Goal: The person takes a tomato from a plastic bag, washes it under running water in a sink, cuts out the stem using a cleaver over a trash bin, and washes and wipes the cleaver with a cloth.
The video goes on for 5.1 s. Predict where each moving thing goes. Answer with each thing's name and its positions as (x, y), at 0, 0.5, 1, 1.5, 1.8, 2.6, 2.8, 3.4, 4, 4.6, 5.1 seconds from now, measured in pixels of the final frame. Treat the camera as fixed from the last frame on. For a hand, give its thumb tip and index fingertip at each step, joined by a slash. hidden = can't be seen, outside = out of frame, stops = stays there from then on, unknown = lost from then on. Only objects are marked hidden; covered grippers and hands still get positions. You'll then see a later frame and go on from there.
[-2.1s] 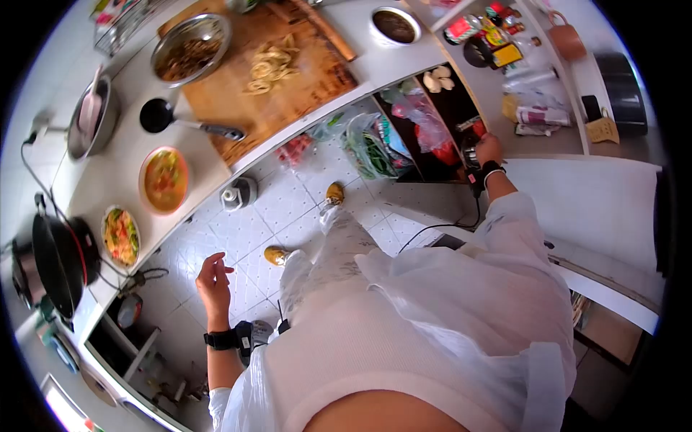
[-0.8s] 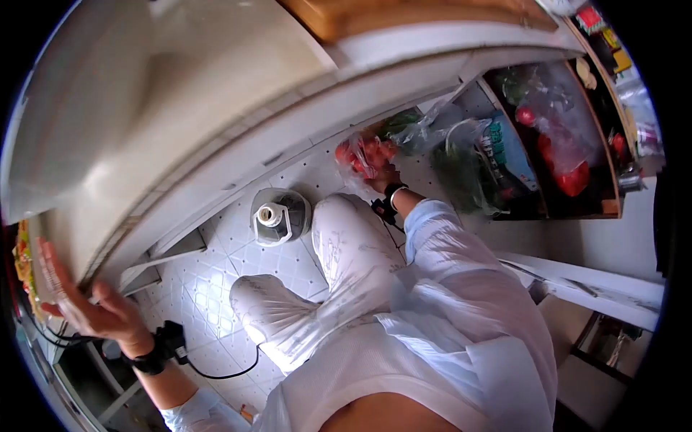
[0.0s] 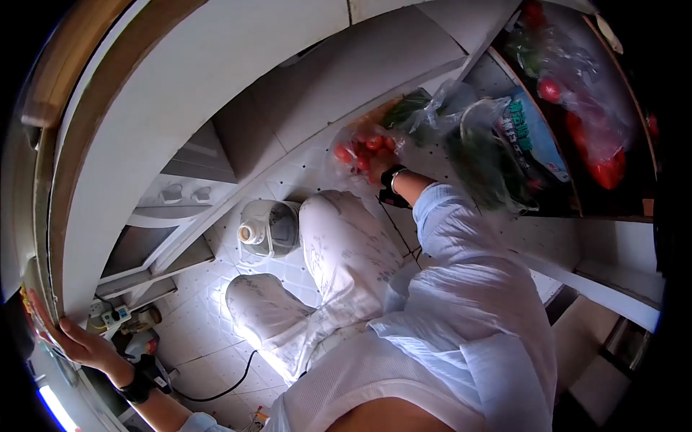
large red tomato: hidden hidden (362, 158) (405, 192) (377, 194) (384, 185) (312, 273) (256, 291) (245, 304) (243, 302) (232, 308)
clear plastic bag of tomatoes: (364, 151) (361, 147) (377, 153) (372, 152) (372, 152) (372, 152) (372, 152) (364, 157) (368, 151) (361, 144) (372, 139)
left hand: (56, 322)/(34, 296) (60, 319)/(37, 293) (56, 325)/(36, 310) (61, 339)/(36, 311) (64, 337)/(35, 316) (65, 335)/(35, 317) (183, 341)/(134, 320) (246, 291)/(252, 274) (235, 301)/(238, 290) (235, 299)/(238, 287) (225, 305)/(228, 292)
right hand: (361, 157)/(361, 148) (345, 158)/(341, 145) (366, 158)/(358, 158) (448, 174)/(372, 172) (382, 233)/(395, 142) (428, 182)/(379, 165) (335, 258)/(303, 253) (356, 175)/(363, 136) (378, 149)/(377, 113) (374, 112)/(371, 109) (389, 120)/(389, 111)

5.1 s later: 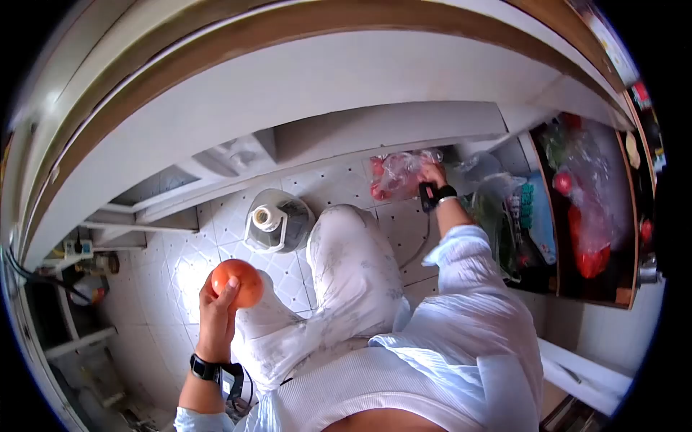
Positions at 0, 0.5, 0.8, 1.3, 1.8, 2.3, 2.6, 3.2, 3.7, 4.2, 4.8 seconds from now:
large red tomato: (236, 284) (226, 285) (229, 285) (217, 265) (214, 248) (210, 227) (219, 217) (220, 286) (187, 356) (180, 359) (201, 312)
large plastic jug with green label: (277, 221) (277, 221) (278, 218) (305, 207) (357, 189) (346, 189) stops
white microwave door: (154, 188) (154, 188) (154, 188) (154, 188) (154, 188) (154, 188) (143, 181) (149, 207) (125, 262) (123, 264) (149, 230)
white microwave timer knob: (224, 151) (224, 151) (224, 151) (224, 151) (224, 151) (234, 165) stops
white bowl of chicken: hidden hidden hidden hidden hidden hidden hidden hidden (162, 132) (151, 157) (307, 248)
left hand: (232, 278)/(234, 266) (220, 280)/(223, 269) (220, 279)/(231, 270) (211, 259)/(223, 253) unknown
right hand: (418, 163)/(421, 156) (311, 236)/(296, 227) (283, 252)/(281, 244) (308, 219)/(316, 210) (367, 196)/(369, 188) (238, 170)/(259, 169) (242, 167)/(260, 166) (245, 172)/(266, 171) (175, 149)/(175, 150) (172, 166)/(171, 161) (366, 271)/(355, 244)

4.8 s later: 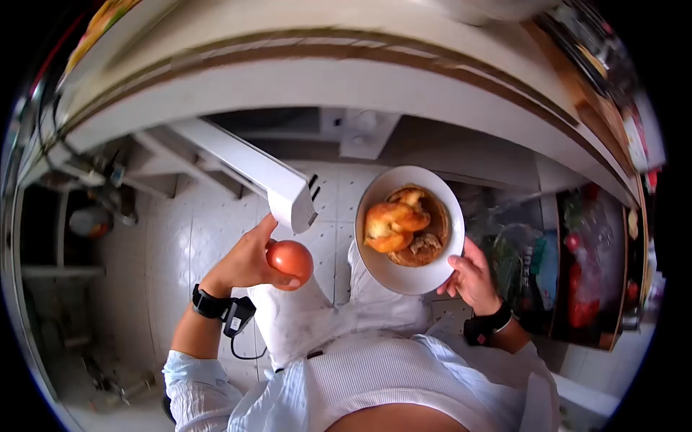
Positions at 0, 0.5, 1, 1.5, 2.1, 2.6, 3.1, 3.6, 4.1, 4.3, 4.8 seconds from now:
large red tomato: (289, 265) (288, 171) (299, 149) (42, 147) hidden hidden hidden hidden hidden hidden hidden
white bowl of chicken: (410, 229) (438, 235) (451, 212) outside hidden hidden outside outside outside outside hidden
left hand: (298, 283)/(295, 218) (297, 180)/(292, 150) (303, 150)/(295, 120) (54, 211)/(105, 28) unknown
right hand: (453, 257)/(443, 236) (476, 268)/(469, 247) (494, 251)/(485, 230) unknown

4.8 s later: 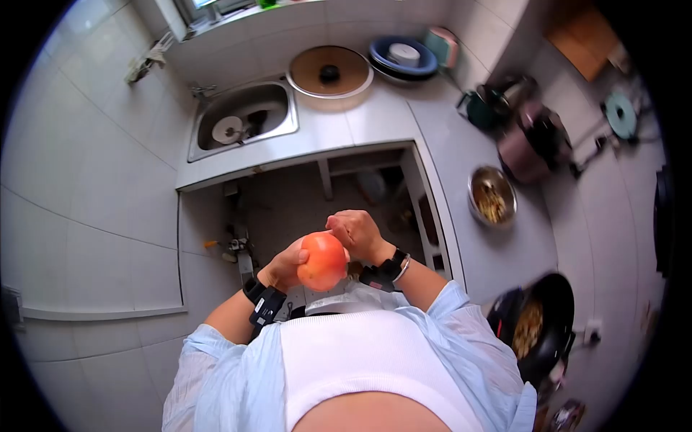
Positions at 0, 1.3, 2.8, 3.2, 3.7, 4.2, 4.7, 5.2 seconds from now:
large red tomato: (322, 261) (219, 106) (227, 102) stops
left hand: (304, 254)/(345, 234) (214, 100)/(218, 105) (222, 102)/(223, 105) (223, 112)/(232, 116) (224, 105)/(232, 113) (222, 106)/(233, 112) (222, 106)/(232, 112) (220, 101)/(232, 110)
right hand: (330, 220)/(337, 234) (198, 68)/(198, 73) (230, 95)/(226, 96) (226, 96)/(224, 99) (230, 95)/(227, 97) (226, 94)/(228, 96) (231, 97)/(231, 100) (231, 100)/(234, 101)

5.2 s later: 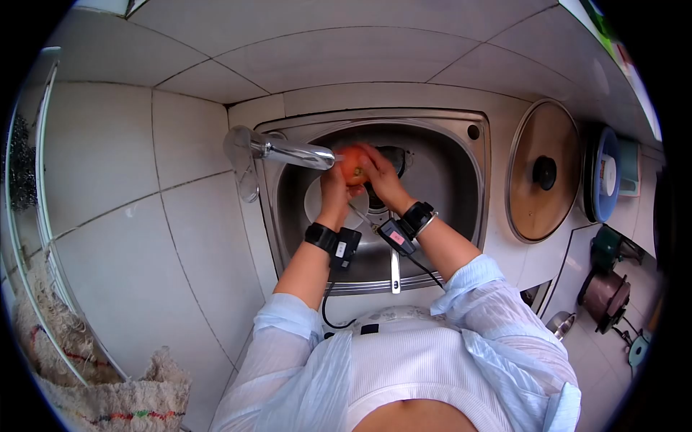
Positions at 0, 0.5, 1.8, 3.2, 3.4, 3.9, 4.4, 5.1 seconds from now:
left hand: (326, 155)/(349, 161) (329, 158)/(345, 161) (343, 164)/(336, 159) (351, 169)/(340, 162) (352, 169)/(342, 161) (351, 171)/(342, 162) stops
right hand: (358, 160)/(356, 147) (356, 174)/(353, 146) (366, 165)/(354, 145) (369, 156)/(360, 151) (370, 159)/(358, 150) (371, 162)/(360, 153) (361, 179)/(350, 151) (361, 186)/(353, 149)

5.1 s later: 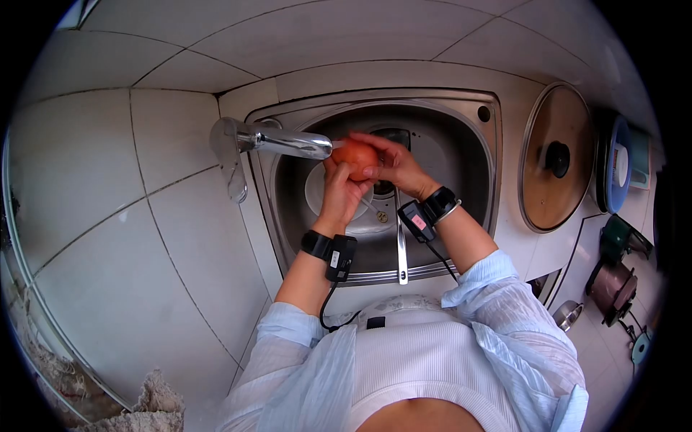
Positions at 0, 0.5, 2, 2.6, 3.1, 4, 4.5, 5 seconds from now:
large red tomato: (355, 159) (355, 162) (360, 161) (359, 160) (359, 160) (357, 152) (359, 155) (337, 197)
left hand: (353, 163)/(343, 143) (345, 159)/(346, 145) (354, 154)/(349, 149) (339, 151)/(342, 151) (336, 150)/(346, 153) (328, 150)/(348, 157) (339, 142)/(350, 147) (326, 179)/(333, 167)
right hand: (364, 175)/(354, 134) (362, 180)/(351, 142) (377, 132)/(355, 140) (367, 164)/(352, 138) (370, 165)/(354, 136) (352, 158)/(351, 132) (375, 136)/(367, 145) (345, 184)/(320, 161)

